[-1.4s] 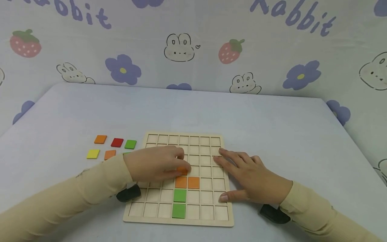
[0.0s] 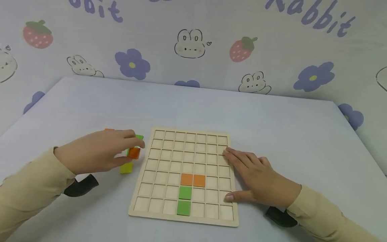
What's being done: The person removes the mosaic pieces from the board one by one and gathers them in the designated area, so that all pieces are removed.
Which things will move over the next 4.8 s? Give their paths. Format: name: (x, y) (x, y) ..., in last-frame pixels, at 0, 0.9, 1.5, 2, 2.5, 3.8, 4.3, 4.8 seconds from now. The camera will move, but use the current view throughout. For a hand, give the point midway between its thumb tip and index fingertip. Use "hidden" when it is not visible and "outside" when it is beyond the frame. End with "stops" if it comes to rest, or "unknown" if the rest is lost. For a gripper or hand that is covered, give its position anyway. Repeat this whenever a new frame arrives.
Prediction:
orange square tile: (134, 153) (111, 165) hidden hidden (112, 166) stops
orange square tile: (199, 181) (199, 181) (199, 181) (199, 181) (201, 181) (169, 176) (107, 160) (95, 163)
left hand: (144, 155) (124, 167) (170, 161) (202, 174) (206, 177) (177, 172) (121, 160) (109, 163)

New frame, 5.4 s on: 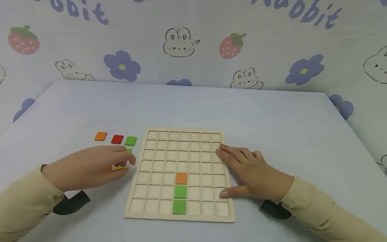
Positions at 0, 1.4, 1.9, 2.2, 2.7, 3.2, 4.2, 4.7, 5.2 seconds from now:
orange square tile: (181, 178) (182, 181) (179, 179) (161, 169) (111, 156) (74, 167) stops
left hand: (140, 166) (187, 177) (186, 177) (170, 167) (122, 158) (90, 165) (137, 156) (188, 187) (186, 189)

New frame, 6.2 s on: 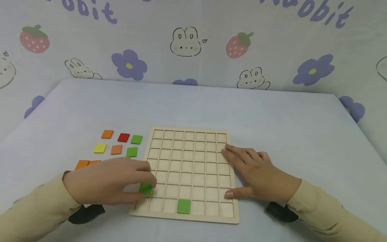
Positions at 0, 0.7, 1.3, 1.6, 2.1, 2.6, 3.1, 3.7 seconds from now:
green square tile: (146, 189) (118, 188) hidden hidden hidden hidden hidden hidden
green square tile: (184, 206) (184, 206) (184, 206) (184, 206) (186, 208) (188, 211) (184, 210) (120, 183)
left hand: (155, 187) (130, 186) (173, 186) (193, 199) (191, 202) (189, 201) (188, 201) (132, 182)

